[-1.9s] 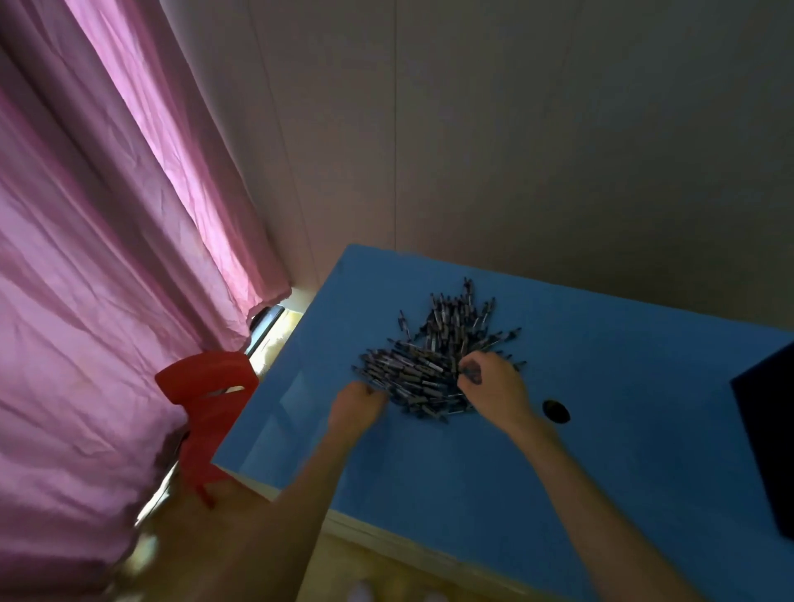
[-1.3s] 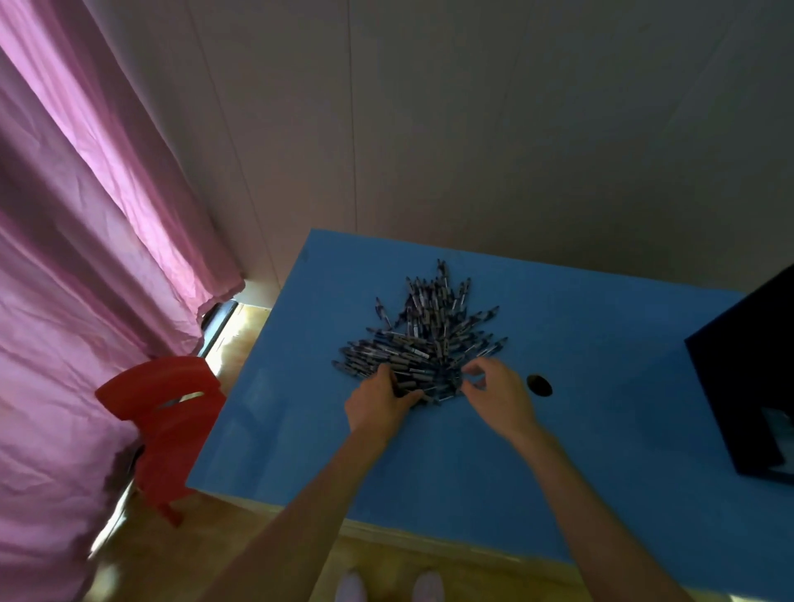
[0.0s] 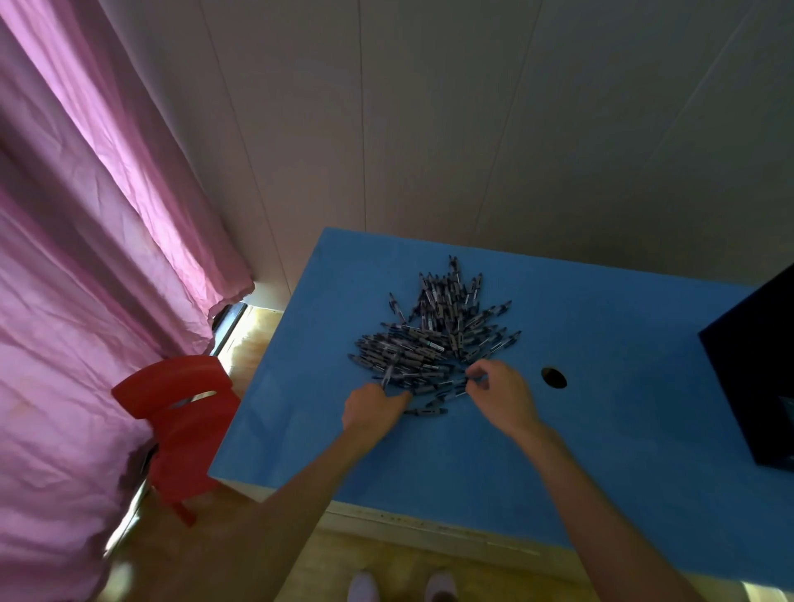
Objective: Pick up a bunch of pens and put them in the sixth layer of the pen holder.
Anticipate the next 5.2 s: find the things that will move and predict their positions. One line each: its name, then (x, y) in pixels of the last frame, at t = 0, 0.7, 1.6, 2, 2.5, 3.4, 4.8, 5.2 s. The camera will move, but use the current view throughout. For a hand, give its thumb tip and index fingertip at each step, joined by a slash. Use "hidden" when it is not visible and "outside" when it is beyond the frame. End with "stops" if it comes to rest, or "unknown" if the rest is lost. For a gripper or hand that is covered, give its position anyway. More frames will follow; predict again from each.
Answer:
bunch of black gel pens: (390, 380) (381, 362) (333, 340) (335, 360) (358, 371) (400, 383) (407, 373) (445, 392)
left hand: (408, 393)/(387, 414) (416, 392)/(378, 379) (363, 349)/(348, 360) (347, 351)/(342, 387) (365, 361)/(359, 384) (407, 380)/(404, 402) (416, 360)/(414, 357) (445, 395)/(440, 387)
right hand: (471, 380)/(467, 372) (468, 388)/(463, 382) (466, 383)/(462, 378) (458, 362)/(452, 355) (481, 376)/(473, 369) (508, 387)/(502, 380) (523, 411)/(516, 403) (522, 413)/(514, 405)

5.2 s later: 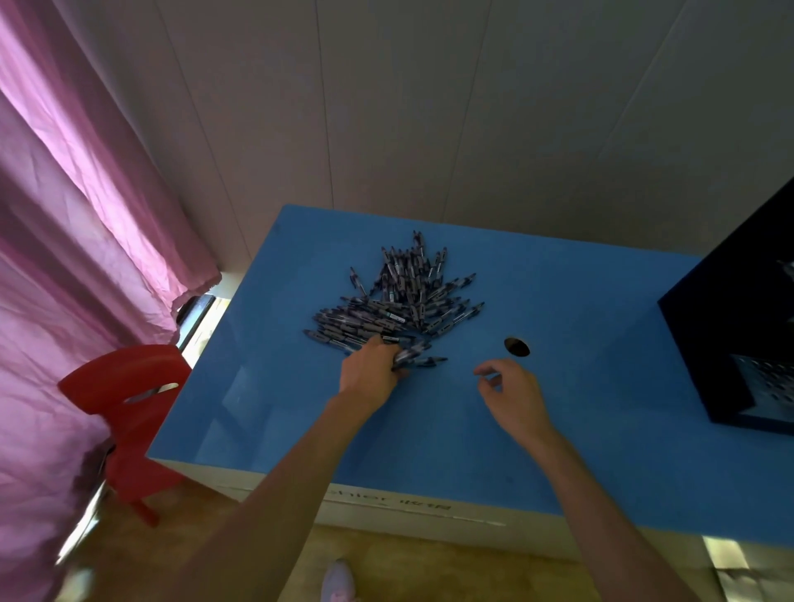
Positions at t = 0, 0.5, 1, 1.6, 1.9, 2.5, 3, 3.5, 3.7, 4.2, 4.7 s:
bunch of black gel pens: (399, 357) (376, 340) (334, 334) (332, 328) (327, 334) (366, 318) (485, 289) (742, 352) outside outside outside
left hand: (405, 366)/(400, 359) (388, 359)/(374, 363) (359, 331)/(348, 326) (349, 318)/(339, 349) (348, 323)/(347, 347) (383, 306)/(385, 329) (516, 291)/(505, 310) (790, 361)/(769, 379) outside outside outside
right hand: (482, 379)/(474, 372) (469, 380)/(461, 372) (433, 359)/(427, 352) (435, 366)/(427, 360) (438, 365)/(431, 358) (450, 335)/(442, 331) (590, 320)/(582, 314) outside outside outside outside

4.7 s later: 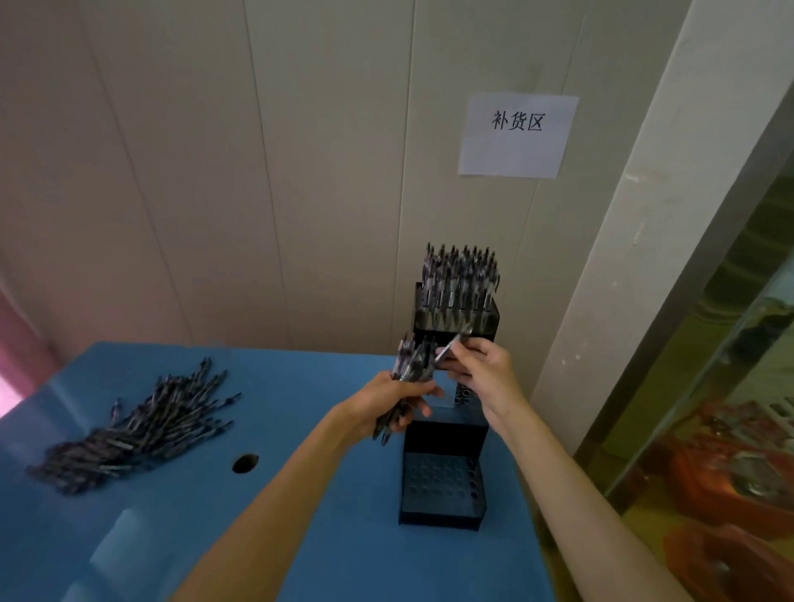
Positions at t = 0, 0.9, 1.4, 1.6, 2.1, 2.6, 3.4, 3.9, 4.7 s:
bunch of black gel pens: (404, 379) (393, 364) (394, 366) (400, 368) (418, 367) (414, 367) (403, 359) (406, 357) (425, 354)
left hand: (436, 383)/(438, 397) (415, 367)/(400, 382) (415, 369)/(400, 384) (420, 371)/(406, 386) (438, 377)/(426, 392) (430, 384)/(412, 389) (414, 375)/(396, 379) (418, 374)/(402, 378) (442, 367)/(431, 380)
right hand: (453, 344)/(448, 347) (446, 344)/(451, 343) (443, 358)/(448, 367) (443, 360)/(452, 379) (421, 363)/(424, 368) (472, 331)/(470, 333) (454, 343)/(458, 348) (454, 363)/(460, 379) (446, 344)/(439, 343)

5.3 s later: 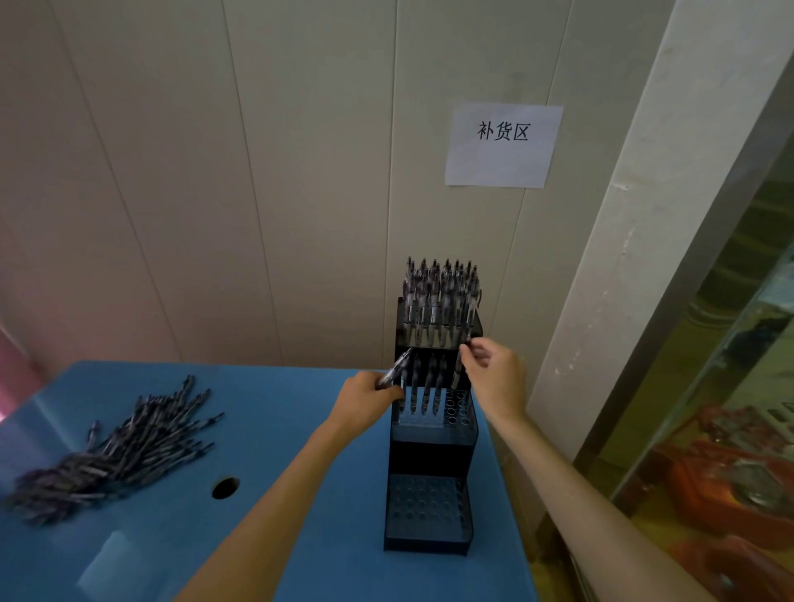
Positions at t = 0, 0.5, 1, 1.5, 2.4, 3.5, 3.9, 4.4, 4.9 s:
bunch of black gel pens: (391, 375) (392, 371) (400, 370) (402, 373) (424, 381) (394, 376) (396, 379) (404, 368) (404, 381)
left hand: (399, 393)/(376, 396) (398, 390)/(376, 391) (405, 388)/(386, 391) (408, 391)/(387, 395) (428, 397)/(413, 405) (398, 390)/(378, 396) (399, 393)/(383, 400) (383, 400)/(373, 401) (366, 396)/(363, 387)
right hand: (462, 347)/(460, 344) (455, 355)/(454, 358) (456, 361)/(457, 363) (453, 380)/(455, 388) (450, 362)/(443, 363) (462, 381)/(463, 387) (422, 382)/(421, 383) (419, 357)/(416, 357) (406, 366)/(414, 376)

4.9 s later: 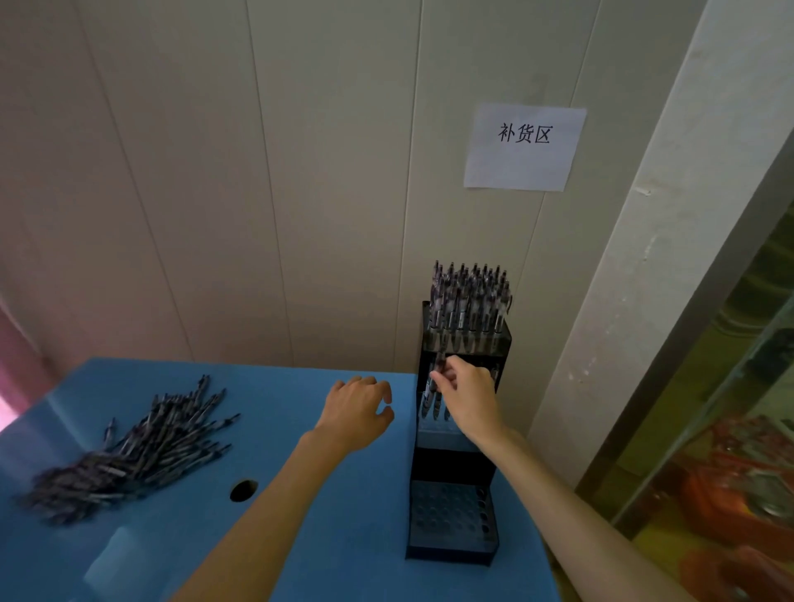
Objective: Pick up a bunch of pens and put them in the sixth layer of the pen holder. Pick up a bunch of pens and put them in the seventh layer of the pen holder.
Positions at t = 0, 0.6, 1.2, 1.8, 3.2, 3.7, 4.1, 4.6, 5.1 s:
bunch of black gel pens: (432, 387) (429, 394) (456, 390) (456, 390) hidden hidden hidden hidden hidden
left hand: (391, 401)/(387, 392) (397, 405)/(394, 400) (394, 403)/(393, 389) (287, 462)/(283, 432) outside (4, 519)/(30, 493) (22, 521)/(32, 506) (19, 532)/(40, 506) (40, 518)/(46, 504)
right hand: (432, 372)/(441, 382) (429, 383)/(439, 398) (429, 404)/(430, 404) (318, 469)/(313, 447) (86, 494)/(102, 477) (115, 485)/(127, 474) (110, 483)/(121, 472) (113, 496)/(122, 486) (121, 497)/(129, 487)

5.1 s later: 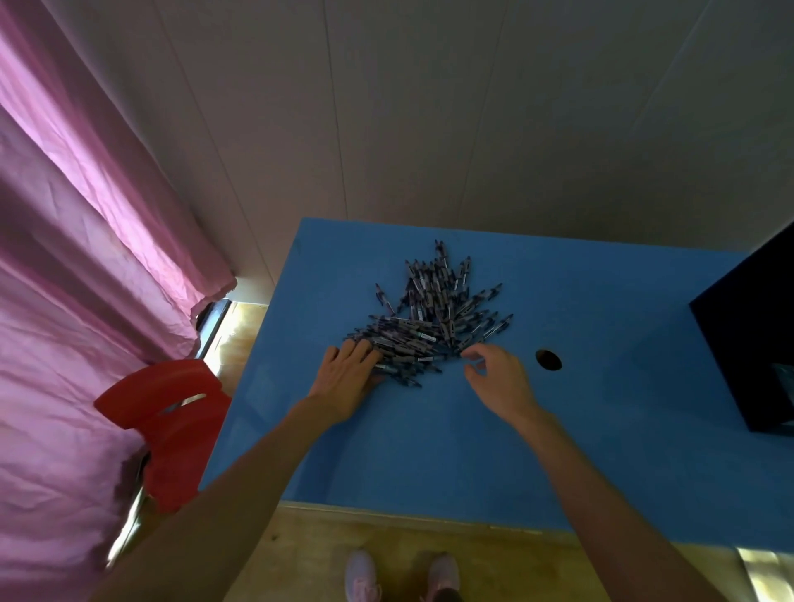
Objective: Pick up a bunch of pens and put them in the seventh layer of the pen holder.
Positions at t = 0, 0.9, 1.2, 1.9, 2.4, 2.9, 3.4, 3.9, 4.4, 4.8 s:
bunch of black gel pens: (385, 369) (380, 365) (376, 365) (356, 371) (350, 364) (403, 351) (399, 386) (390, 377) (395, 373) (384, 375)
left hand: (377, 375)/(372, 363) (354, 366)/(368, 345) (350, 369)/(356, 366) (332, 371)/(338, 364) (348, 366)/(334, 374) (426, 373)/(394, 377) (386, 390)/(384, 386) (364, 372)/(390, 347) (375, 363)/(392, 347) (354, 382)/(368, 364)
right hand: (468, 363)/(463, 354) (470, 370)/(465, 361) (471, 369)/(465, 361) (463, 372)/(459, 363) (476, 379)/(471, 371) (476, 373)/(471, 365) (485, 379)/(479, 371) (480, 377)/(474, 370) (475, 378)/(469, 371) (469, 375)/(462, 367)

